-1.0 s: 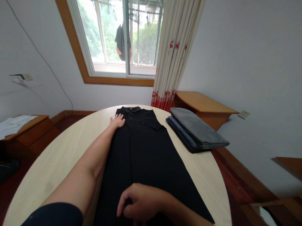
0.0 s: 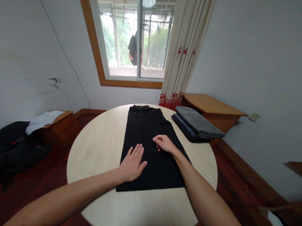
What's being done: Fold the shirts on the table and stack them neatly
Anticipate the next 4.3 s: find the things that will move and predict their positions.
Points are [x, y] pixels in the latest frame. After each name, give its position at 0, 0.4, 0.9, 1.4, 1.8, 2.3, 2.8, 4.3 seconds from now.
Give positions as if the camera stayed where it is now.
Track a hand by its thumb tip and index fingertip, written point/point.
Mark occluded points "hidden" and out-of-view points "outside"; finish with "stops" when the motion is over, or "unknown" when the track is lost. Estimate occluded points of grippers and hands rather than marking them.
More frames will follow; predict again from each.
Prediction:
left hand: [147, 162]/[146, 148] [148, 157]/[148, 145] [143, 147]/[141, 138] [157, 154]/[159, 146] [159, 164]/[166, 154] [162, 171]/[164, 169] [164, 171]/[166, 169] [157, 178]/[152, 174]
right hand: [152, 139]/[154, 143] [154, 138]/[155, 142] [161, 137]/[161, 139] [175, 148]/[176, 146] [166, 144]/[166, 145] unknown

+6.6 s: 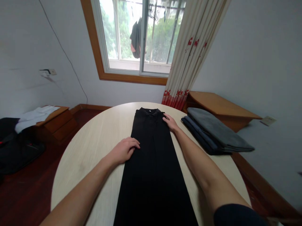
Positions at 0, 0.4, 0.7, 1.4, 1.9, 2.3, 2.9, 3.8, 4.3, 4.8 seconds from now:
black polo shirt: [152, 156] [153, 168] [155, 174] [158, 142] [155, 150] [155, 166] [152, 159] [153, 161] [153, 161] [154, 165]
left hand: [134, 149]/[140, 150] [127, 154]/[135, 153] [123, 180]/[138, 173] [137, 129]/[136, 131] [137, 162]/[133, 155] [136, 145]/[132, 139] [131, 126]/[129, 121] [141, 137]/[138, 129] [137, 198]/[143, 169] [123, 194]/[131, 194]
right hand: [162, 117]/[162, 113] [177, 157]/[168, 149] [182, 190]/[172, 180] [176, 130]/[174, 131] [175, 161]/[175, 157] [171, 146]/[170, 143] [164, 127]/[161, 122] [156, 134]/[158, 126] [174, 165]/[168, 152] [191, 187]/[181, 185]

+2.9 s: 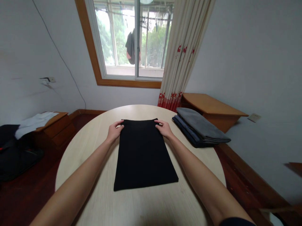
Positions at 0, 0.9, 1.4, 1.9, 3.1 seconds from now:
black polo shirt: [143, 153] [144, 155] [144, 155] [143, 156] [141, 137]
left hand: [125, 126]/[124, 122] [135, 135]/[133, 129] [130, 185]/[136, 162] [116, 178]/[124, 179] [142, 136]/[142, 130]
right hand: [155, 126]/[153, 122] [148, 133]/[151, 126] [163, 157]/[158, 148] [173, 172]/[166, 171] [143, 135]/[142, 128]

